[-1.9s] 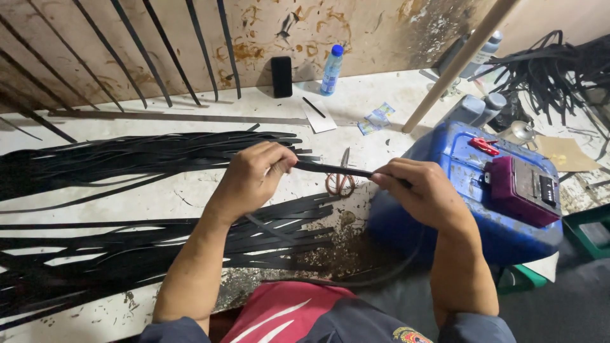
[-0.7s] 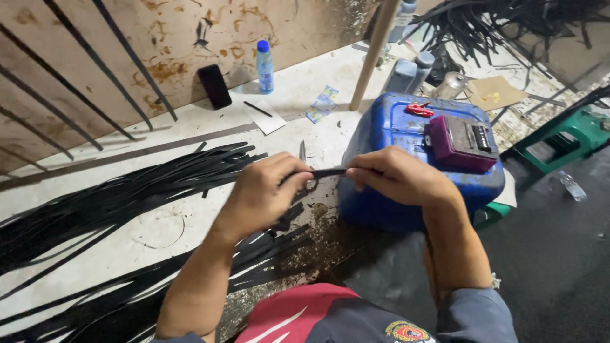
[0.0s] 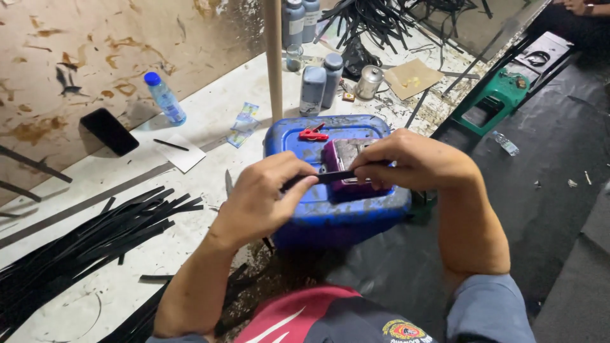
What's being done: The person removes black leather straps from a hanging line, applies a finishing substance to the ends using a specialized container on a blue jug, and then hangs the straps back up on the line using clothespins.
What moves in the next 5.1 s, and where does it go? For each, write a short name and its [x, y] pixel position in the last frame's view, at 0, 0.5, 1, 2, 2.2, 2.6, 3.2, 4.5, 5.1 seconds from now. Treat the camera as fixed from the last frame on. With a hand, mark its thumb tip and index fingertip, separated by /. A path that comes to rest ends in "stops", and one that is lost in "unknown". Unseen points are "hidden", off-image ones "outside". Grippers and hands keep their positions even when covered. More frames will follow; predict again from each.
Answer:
black leather strap: [335, 176] [355, 154] [356, 154] [354, 171] [353, 177] [355, 174] [349, 161] [353, 157] [376, 158]
left hand: [312, 180]/[317, 178] [333, 158]/[341, 156] [334, 156]/[340, 155] [318, 172]/[330, 172] [326, 183]/[333, 174] [328, 172]/[336, 173] [328, 163]/[332, 154] [333, 158]/[335, 161] [355, 158]/[355, 163]
right hand: [358, 173]/[357, 183] [384, 143]/[374, 150] [380, 148]/[373, 150] [377, 170]/[375, 167] [381, 172]/[378, 167] [382, 166]/[377, 165] [368, 163]/[365, 160] [371, 155]/[373, 158] [392, 156]/[393, 157]

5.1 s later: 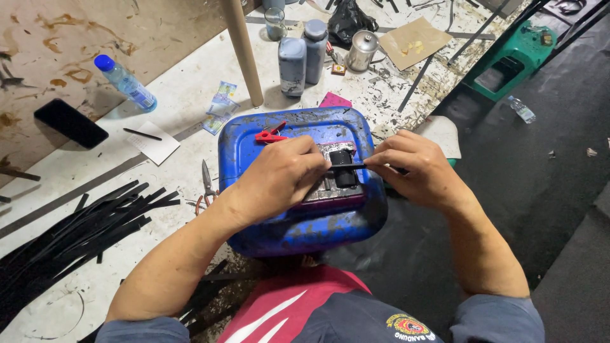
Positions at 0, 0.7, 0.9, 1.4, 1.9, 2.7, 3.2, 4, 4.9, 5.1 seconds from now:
left hand: [321, 169]/[322, 174] [327, 169]/[328, 177] [329, 168]/[327, 176] [330, 170]/[331, 176] [329, 170]/[334, 175] [332, 170]/[338, 173] stops
right hand: [367, 164]/[367, 166] [374, 161]/[377, 164] [365, 163]/[367, 165] [375, 163]/[379, 165] [378, 165]/[383, 166] [367, 167]/[370, 168] [373, 166]/[374, 167] [357, 164]/[357, 166] [360, 166]/[360, 168] [376, 168]/[376, 168]

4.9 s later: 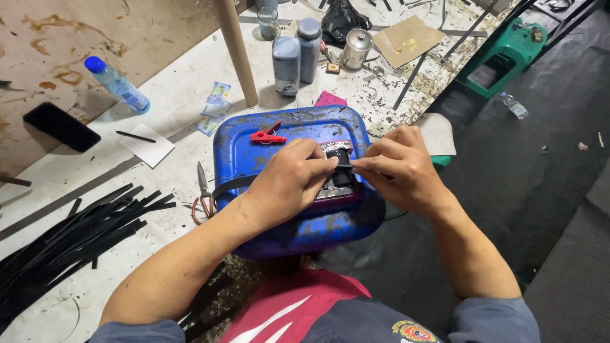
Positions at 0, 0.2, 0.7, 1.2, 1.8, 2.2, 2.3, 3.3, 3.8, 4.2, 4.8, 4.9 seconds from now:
right hand: [356, 164]/[357, 166] [372, 165]/[372, 166] [369, 166]/[371, 166] [357, 167]/[357, 167] [355, 166]/[358, 168] [353, 166]/[353, 169] [363, 167]/[364, 169] [371, 168]/[374, 169] [371, 168]/[372, 167] [368, 167]/[370, 168] [355, 166]/[355, 168] [354, 165]/[355, 169]

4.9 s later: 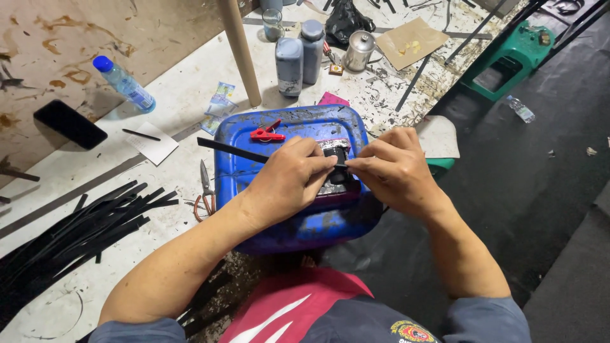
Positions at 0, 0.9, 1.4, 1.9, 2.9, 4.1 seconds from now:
black leather strap: [340, 166] [340, 166] [347, 166] [341, 166] [368, 165] [391, 167]
left hand: [331, 168]/[336, 168] [330, 168]/[336, 167] [328, 169]/[335, 167] [322, 169]/[329, 173] [349, 165]/[361, 139] [373, 167]/[386, 139]
right hand: [352, 164]/[353, 167] [352, 166]/[352, 167] [361, 164]/[360, 167] [354, 163]/[355, 167] [386, 164]/[387, 167] [410, 167]/[412, 171]

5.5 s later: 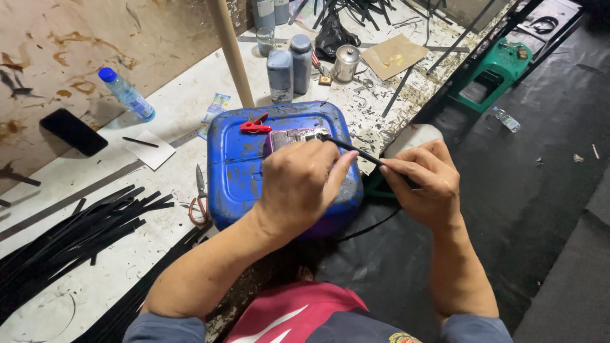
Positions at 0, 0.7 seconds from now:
black leather strap: [370, 158] [343, 236]
left hand: [355, 157]/[334, 166] [329, 232]/[325, 255]
right hand: [384, 163]/[383, 162] [353, 234]/[351, 234]

